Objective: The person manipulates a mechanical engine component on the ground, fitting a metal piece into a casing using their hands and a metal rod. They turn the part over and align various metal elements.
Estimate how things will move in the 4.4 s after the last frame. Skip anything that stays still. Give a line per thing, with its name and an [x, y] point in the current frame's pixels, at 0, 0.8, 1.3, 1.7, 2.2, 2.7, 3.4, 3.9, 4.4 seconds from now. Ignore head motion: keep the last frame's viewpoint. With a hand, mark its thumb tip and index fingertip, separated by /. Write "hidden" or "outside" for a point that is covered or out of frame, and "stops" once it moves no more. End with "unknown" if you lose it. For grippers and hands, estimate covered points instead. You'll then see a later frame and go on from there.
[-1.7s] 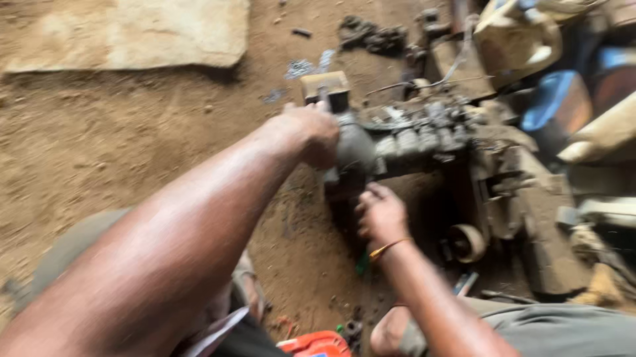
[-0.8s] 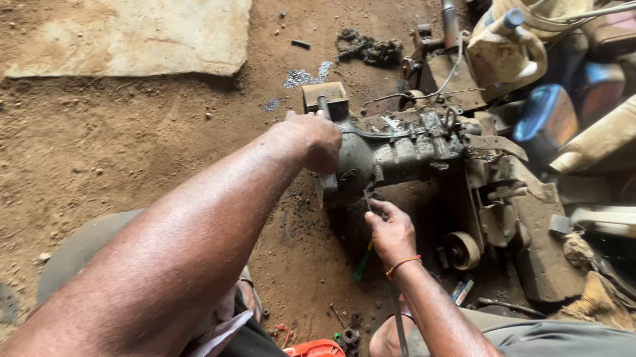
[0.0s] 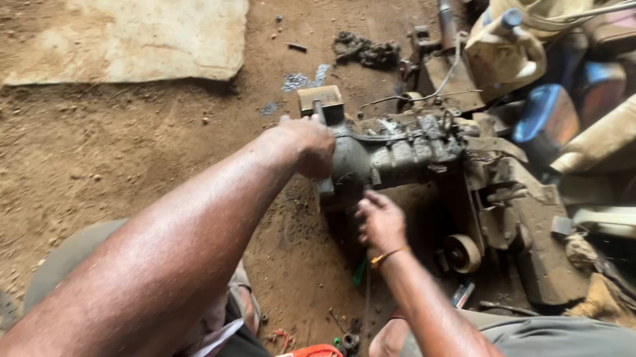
flat metal hacksaw blade: [369, 273] [379, 165] [390, 188] [397, 158] [390, 153] [470, 190] [475, 215] [459, 224] [453, 230]
left hand: [316, 161]/[319, 156] [315, 157]/[313, 162] [318, 155]/[319, 156] [326, 158]/[325, 155] [326, 157]/[322, 153] [323, 157]/[321, 140] [331, 159]/[325, 158] [323, 158]/[318, 158] [326, 161]/[319, 162]
right hand: [366, 197]/[370, 186] [388, 171]/[386, 161] [401, 191]/[401, 184] [402, 162]/[404, 153] [392, 165]/[395, 159] [399, 159]/[395, 159] [397, 193]/[398, 186] [389, 185]/[389, 181] [385, 191]/[382, 185]

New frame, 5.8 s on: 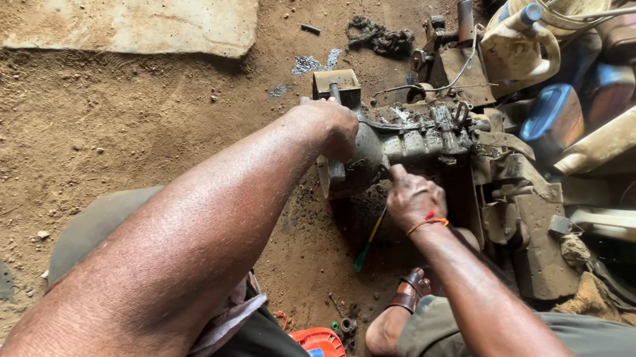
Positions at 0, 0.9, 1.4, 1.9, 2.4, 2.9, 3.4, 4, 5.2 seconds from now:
flat metal hacksaw blade: [457, 236] [410, 201] [386, 183] [421, 216] [459, 251] [390, 175] [384, 170] [377, 271] [363, 179]
left hand: [338, 149]/[333, 149] [340, 152]/[337, 148] [339, 149]/[336, 142] [341, 148]/[336, 148] [338, 150]/[334, 144] [340, 152]/[331, 149] [336, 141]/[329, 124] [337, 152]/[345, 102] [337, 160]/[337, 107]
right hand: [397, 183]/[396, 182] [396, 182]/[396, 175] [386, 186]/[388, 182] [390, 186]/[388, 178] [395, 192]/[393, 181] [395, 185]/[397, 172] [387, 184]/[389, 164] [368, 199]/[372, 184] [365, 197]/[368, 185]

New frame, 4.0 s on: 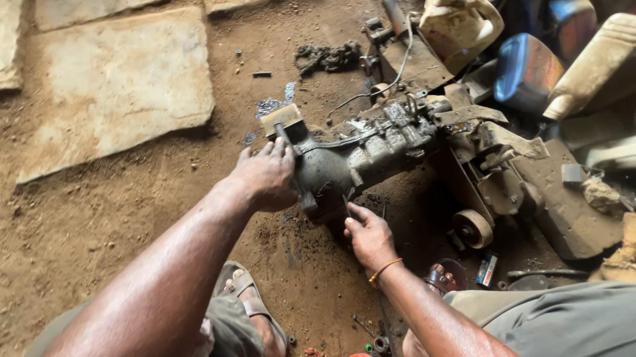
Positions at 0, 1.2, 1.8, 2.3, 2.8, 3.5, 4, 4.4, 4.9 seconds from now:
flat metal hacksaw blade: [376, 288] [336, 202] [336, 199] [338, 197] [342, 182] [347, 160] [351, 175] [359, 179] [356, 181]
left hand: [290, 192]/[286, 143] [293, 199]/[280, 150] [293, 195]/[282, 146] [294, 193]/[280, 143] [291, 193]/[283, 151] [277, 183]/[279, 186] [282, 183]/[283, 184] [288, 181]/[286, 179] [289, 181]/[287, 180]
right hand: [346, 220]/[347, 203] [342, 220]/[343, 206] [341, 206]/[341, 189] [339, 203]/[341, 187] [342, 180]/[341, 168] [359, 166]/[351, 157] [364, 185]/[359, 173] [370, 189]/[363, 178] [364, 190]/[363, 179]

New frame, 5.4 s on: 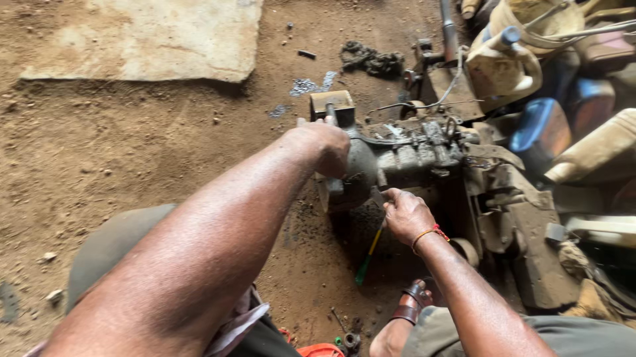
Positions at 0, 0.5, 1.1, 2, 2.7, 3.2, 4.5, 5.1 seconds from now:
flat metal hacksaw blade: [380, 197] [384, 196] [377, 204] [440, 269] [387, 226] [394, 192] [389, 186] [463, 235]
left hand: [335, 169]/[327, 168] [333, 168]/[326, 168] [334, 163]/[330, 159] [334, 163]/[332, 166] [337, 162]/[333, 162] [341, 174]/[332, 166] [346, 177]/[335, 151] [344, 174]/[340, 136]
right hand: [388, 202]/[386, 194] [388, 201]/[387, 194] [384, 217]/[385, 209] [383, 239]/[383, 240] [390, 234]/[391, 226] [401, 202]/[400, 195] [395, 193]/[396, 189] [405, 190]/[405, 187]

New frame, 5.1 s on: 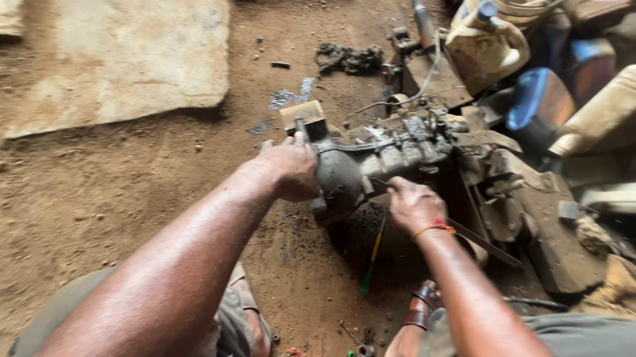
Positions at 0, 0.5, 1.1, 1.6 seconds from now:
flat metal hacksaw blade: [459, 229] [465, 235] [454, 252] [456, 254]

